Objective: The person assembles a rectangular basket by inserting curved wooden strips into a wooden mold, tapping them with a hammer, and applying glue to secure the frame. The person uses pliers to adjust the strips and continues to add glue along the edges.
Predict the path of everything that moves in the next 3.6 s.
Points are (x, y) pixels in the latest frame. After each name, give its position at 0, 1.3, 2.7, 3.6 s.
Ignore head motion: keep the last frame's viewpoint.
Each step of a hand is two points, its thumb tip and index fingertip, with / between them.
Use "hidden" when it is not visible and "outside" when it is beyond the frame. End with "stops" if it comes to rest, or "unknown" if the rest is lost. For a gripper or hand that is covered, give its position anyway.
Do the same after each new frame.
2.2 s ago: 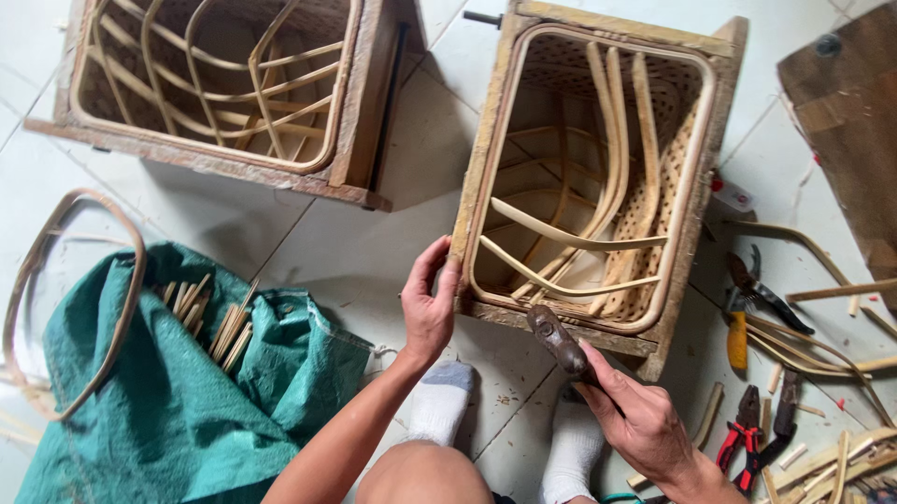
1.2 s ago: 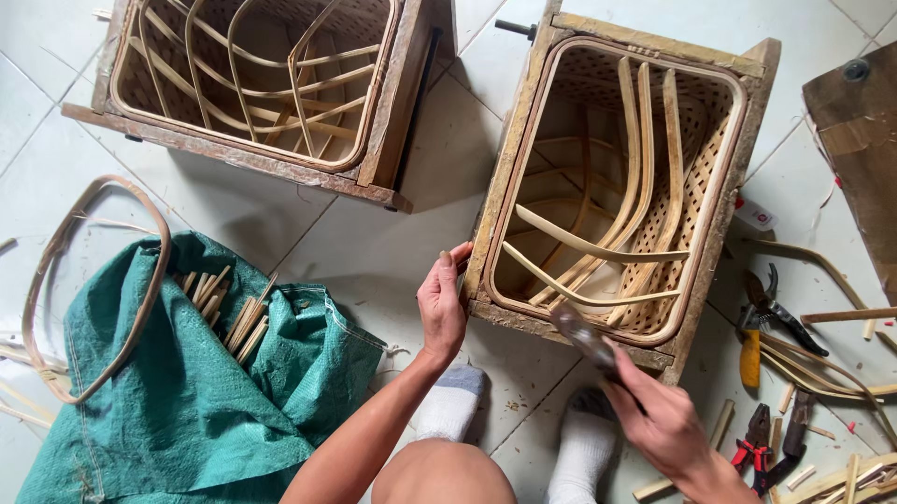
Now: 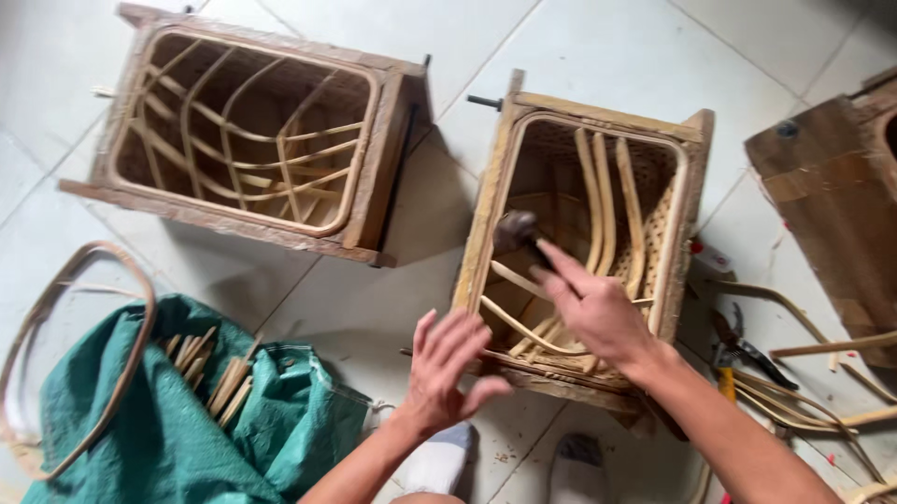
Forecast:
wooden mold with woven basket: (586, 245) (569, 285) (557, 287) (591, 295)
ball-peen hammer: (535, 252) (657, 159) (642, 476) (676, 502)
left hand: (505, 381)/(481, 328) (449, 356)/(431, 320) (509, 186)/(517, 123) (509, 226)/(475, 214)
right hand: (549, 281)/(541, 245) (655, 176)/(639, 176) (637, 500)/(657, 482) (683, 403)/(676, 394)

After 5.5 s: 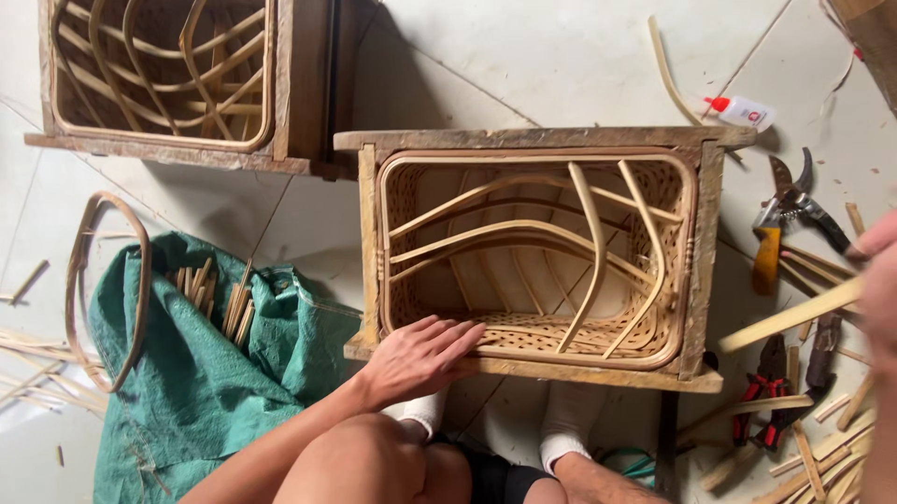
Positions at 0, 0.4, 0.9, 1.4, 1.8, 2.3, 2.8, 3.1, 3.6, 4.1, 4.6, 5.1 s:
wooden mold with woven basket: (533, 255) (535, 259) (532, 260) (527, 253) (525, 249) (533, 244) (533, 244) (533, 244) (533, 244) (556, 234) (548, 233) (549, 224)
curved bamboo strip: hidden (537, 319) (532, 313) (536, 310) (542, 301) (566, 246) stops
curved bamboo strip: hidden hidden hidden hidden hidden hidden hidden hidden hidden (576, 333) (479, 278) (483, 272)
long bent bamboo strip: hidden (875, 320) (875, 320) (875, 320) (875, 320) (875, 320) (870, 283) outside outside hidden hidden hidden
left hand: (460, 374)/(477, 322) (466, 369)/(476, 338) (470, 384)/(479, 338) (506, 173)/(540, 133) (500, 179)/(538, 150) (461, 222)/(491, 182) (414, 360)/(424, 315) (415, 358)/(424, 314) (432, 356)/(442, 317) (451, 365)/(451, 322) (444, 360)/(449, 324) (448, 361)/(453, 317)

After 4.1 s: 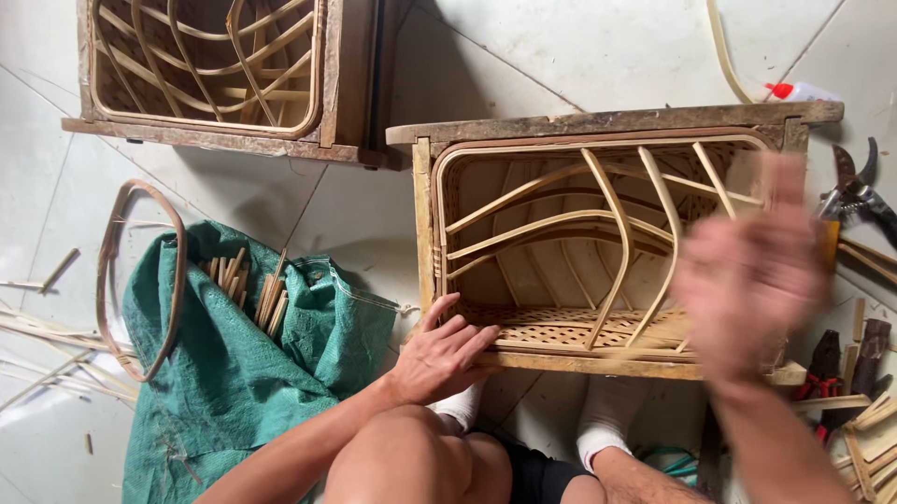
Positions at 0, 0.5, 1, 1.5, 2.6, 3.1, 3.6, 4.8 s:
wooden mold with woven basket: (610, 241) (600, 240) (601, 230) (596, 244) (624, 242) (624, 242) (593, 245) (591, 238)
curved bamboo strip: (659, 350) (544, 288) (551, 283) (555, 288) (583, 238) stops
curved bamboo strip: hidden hidden hidden hidden hidden hidden (758, 340) (504, 280)
left hand: (492, 370)/(495, 327) (485, 365)/(492, 329) (489, 365)/(496, 321) (523, 165)/(554, 123) (452, 354)/(456, 321) (473, 366)/(488, 322) (461, 364)/(464, 318) (465, 161)/(499, 123)
right hand: (702, 223)/(719, 177) (569, 177)/(581, 141) (565, 170)/(574, 133) (546, 187)/(551, 163) outside unknown

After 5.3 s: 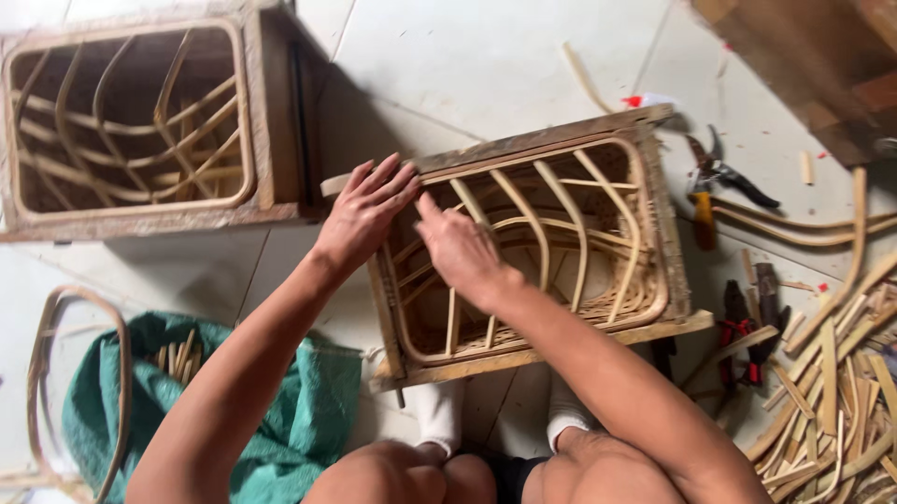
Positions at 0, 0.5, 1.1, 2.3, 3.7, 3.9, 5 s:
wooden mold with woven basket: (519, 245) (490, 247) (509, 257) (510, 249) (495, 253) (502, 256) (492, 240)
ball-peen hammer: (662, 367) (662, 367) (662, 367) (662, 367) (662, 367) (661, 384) (612, 109)
red-handled pliers: (736, 333) (736, 333) (727, 333) (778, 291) (700, 332) stops
curved bamboo strip: (453, 301) (429, 268) stops
left hand: (389, 204)/(416, 172) (445, 139)/(453, 105) (501, 177)/(506, 142) (524, 182)/(528, 133) (503, 113)/(464, 157) (498, 114)/(459, 155) (497, 105)/(465, 156)
right hand: (410, 223)/(416, 197) (707, 345)/(710, 335) (739, 330)/(748, 324) (763, 322)/(745, 331) (673, 372)/(686, 363) (645, 379)/(656, 367) (616, 139)/(602, 130)

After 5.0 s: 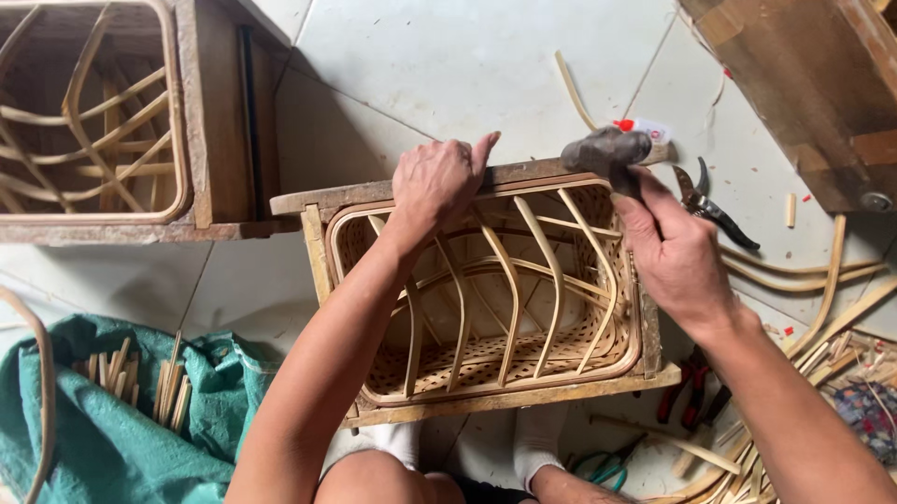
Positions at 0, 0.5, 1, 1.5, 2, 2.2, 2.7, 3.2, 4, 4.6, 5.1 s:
wooden mold with woven basket: (479, 287) (484, 285) (466, 308) (451, 285) (479, 280) (492, 283) (436, 263) (450, 251) (470, 256) (501, 296) (501, 296)
wooden mold with woven basket: (119, 119) (119, 119) (119, 119) (119, 119) (119, 119) (119, 119) (119, 119) (119, 119) (119, 119) (119, 119) (85, 185)
ball-peen hammer: (628, 185) (590, 186) (692, 245) (673, 369) (588, 424) (544, 462) (660, 192) (627, 218) (678, 266) (691, 367) (703, 401)
left hand: (493, 139)/(455, 188) (457, 136)/(453, 127) (389, 444)/(379, 402) (391, 428)/(381, 399) (382, 425)/(407, 403) (389, 424)/(411, 405) (349, 360)/(266, 337) (399, 344)/(369, 312) (412, 310)/(373, 275) (351, 234)/(351, 220) (219, 217)/(92, 190)
right hand: (623, 202)/(607, 185) (593, 200)/(586, 171) (677, 249)/(669, 224) (664, 375)/(662, 339) (608, 421)/(594, 377) (582, 433)/(571, 398) (644, 144)/(656, 134) (626, 176)/(646, 179) (677, 212)/(685, 214) (681, 341)/(677, 329) (685, 388)/(698, 372)

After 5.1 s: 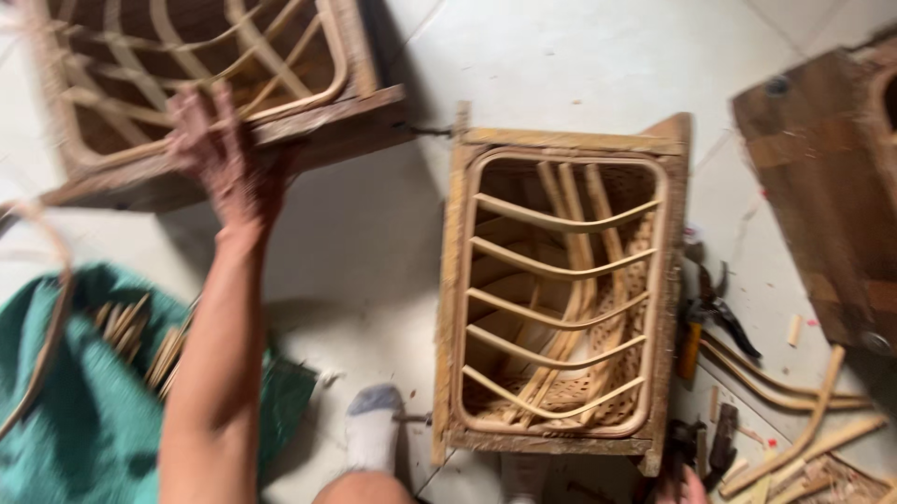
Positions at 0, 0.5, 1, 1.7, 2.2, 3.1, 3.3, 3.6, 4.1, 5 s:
wooden mold with woven basket: (561, 294) (561, 294) (561, 294) (532, 294) (532, 312) (538, 318) stops
wooden mold with woven basket: (203, 91) (188, 73) stops
ball-peen hammer: (680, 469) (662, 481) (663, 455) stops
small glue bottle with red cap: (692, 241) (692, 241) (674, 220) (643, 231) (568, 192) (546, 175) (552, 173) (592, 178) (655, 186) (695, 189)
right hand: (658, 459)/(673, 448) (650, 498)/(656, 476) (681, 232)/(682, 212) (637, 250)/(650, 210) (599, 214)/(605, 173) (587, 196)/(592, 164) (593, 192)/(596, 161) (618, 203)/(623, 169) (652, 216)/(664, 183) (681, 211)/(691, 183)

